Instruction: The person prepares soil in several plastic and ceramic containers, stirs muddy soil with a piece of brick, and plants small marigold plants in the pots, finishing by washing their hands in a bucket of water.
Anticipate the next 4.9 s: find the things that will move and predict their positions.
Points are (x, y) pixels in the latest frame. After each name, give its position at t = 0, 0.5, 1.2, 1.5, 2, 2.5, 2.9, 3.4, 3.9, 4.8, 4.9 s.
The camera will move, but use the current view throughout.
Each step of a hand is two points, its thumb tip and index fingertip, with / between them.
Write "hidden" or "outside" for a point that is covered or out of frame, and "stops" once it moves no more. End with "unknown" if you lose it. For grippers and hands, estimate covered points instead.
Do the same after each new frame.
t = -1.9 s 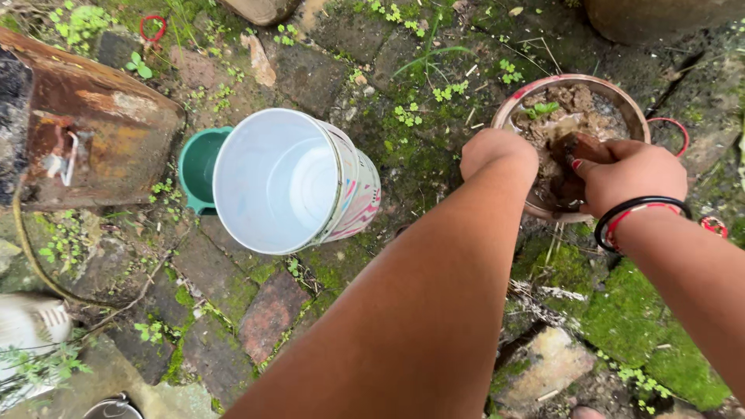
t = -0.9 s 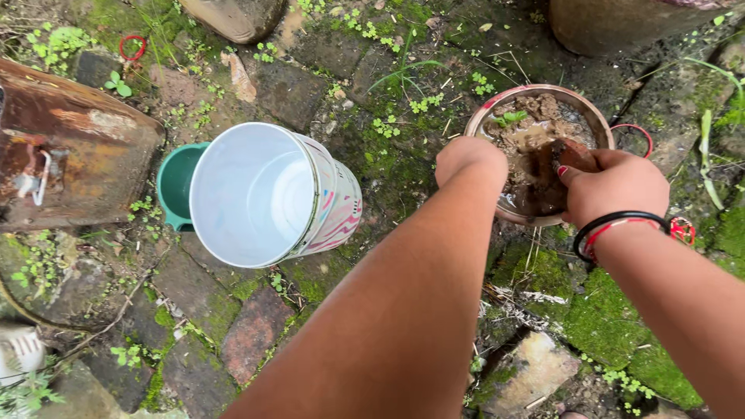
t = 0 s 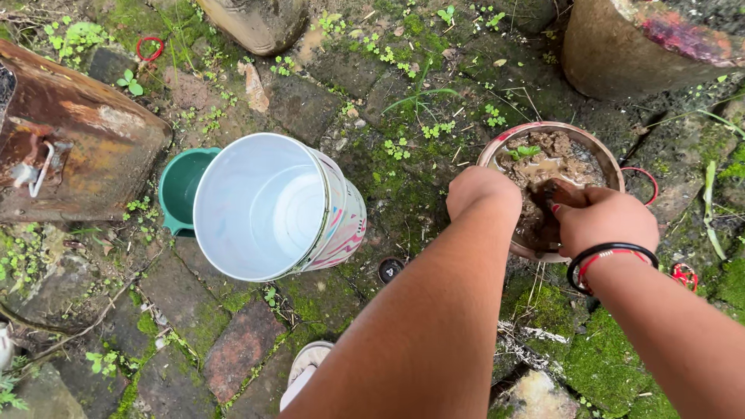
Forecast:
reddish-brown brick piece: (560, 196) (537, 208) (558, 179) (568, 173) (540, 209) (588, 194) (587, 188) (555, 176) (547, 167) (586, 188) (573, 180)
right hand: (555, 210)/(571, 210) (539, 221)/(550, 213) (559, 186)/(570, 178) (562, 186)/(572, 175) (538, 222)/(555, 209) (589, 198)/(600, 192) (584, 201)/(604, 193) (565, 183)/(576, 168) (553, 178)/(558, 169) (586, 202)/(598, 181) (579, 193)/(587, 173)

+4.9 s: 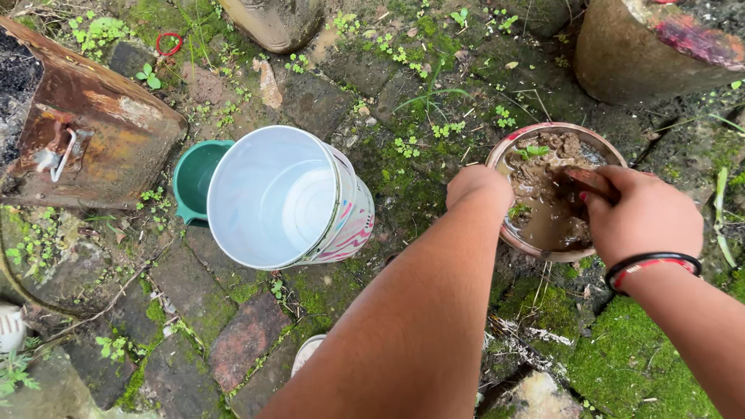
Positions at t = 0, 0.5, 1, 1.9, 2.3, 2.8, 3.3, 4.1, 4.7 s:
reddish-brown brick piece: (585, 185) (583, 193) (602, 210) (550, 211) (577, 194) (598, 194) (596, 201) (566, 161) (546, 182)
right hand: (591, 198)/(600, 178) (594, 206)/(594, 183) (609, 221)/(616, 197) (563, 222)/(563, 204) (580, 207)/(587, 185) (598, 209)/(609, 189) (608, 205)/(617, 190) (574, 176)/(576, 160) (562, 193)/(560, 178)

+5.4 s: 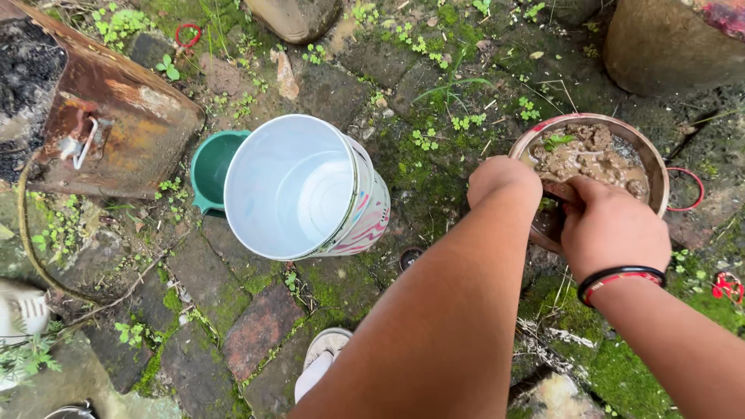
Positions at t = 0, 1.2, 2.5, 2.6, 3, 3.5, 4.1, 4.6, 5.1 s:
reddish-brown brick piece: (560, 193) (559, 164) (637, 212) (637, 205) (667, 210) outside outside outside outside
left hand: (518, 175)/(509, 181) (514, 176)/(508, 179) (511, 179)/(511, 179) (509, 176)/(512, 176) (509, 199)/(507, 169) outside outside outside outside
right hand: (572, 201)/(572, 191) (558, 182)/(564, 168) (649, 218)/(658, 195) (653, 219)/(663, 198) (672, 222)/(692, 207) outside outside outside outside

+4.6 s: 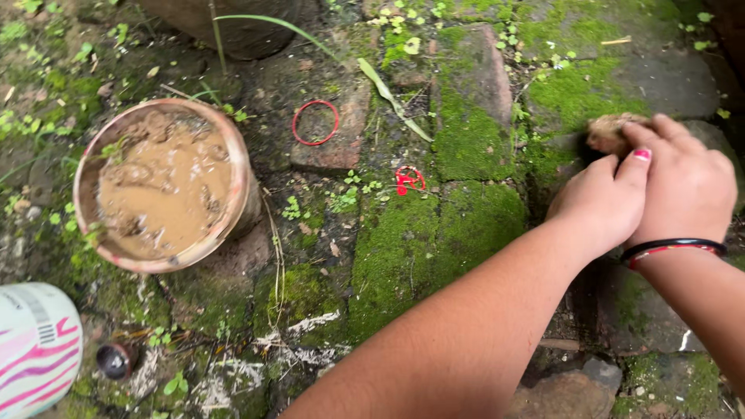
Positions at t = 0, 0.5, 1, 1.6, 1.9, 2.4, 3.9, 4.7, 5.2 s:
left hand: (640, 155)/(616, 167) (577, 160)/(578, 179) (292, 183)/(304, 187) outside outside outside outside outside outside
right hand: (636, 157)/(630, 132) (577, 172)/(586, 150) (321, 189)/(321, 176) outside outside outside outside outside outside

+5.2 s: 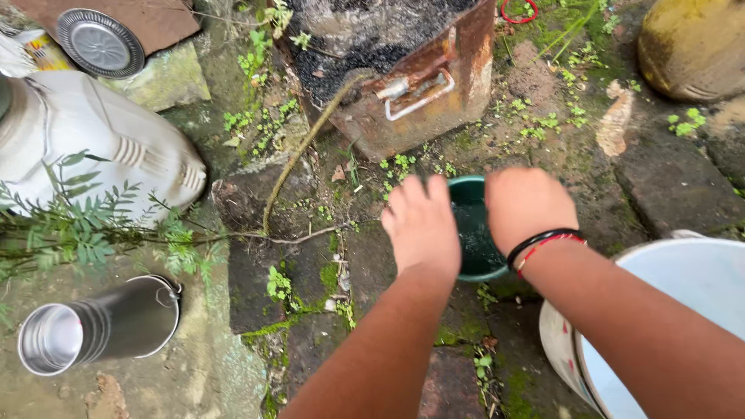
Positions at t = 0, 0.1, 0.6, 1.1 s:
green plastic mug: (473, 227) (473, 227) (465, 217) outside
left hand: (434, 211)/(432, 187) (429, 227)/(421, 201) (421, 222)/(411, 221) outside/(689, 220)
right hand: (496, 204)/(498, 205) (493, 213)/(500, 207) (516, 234)/(502, 213) outside

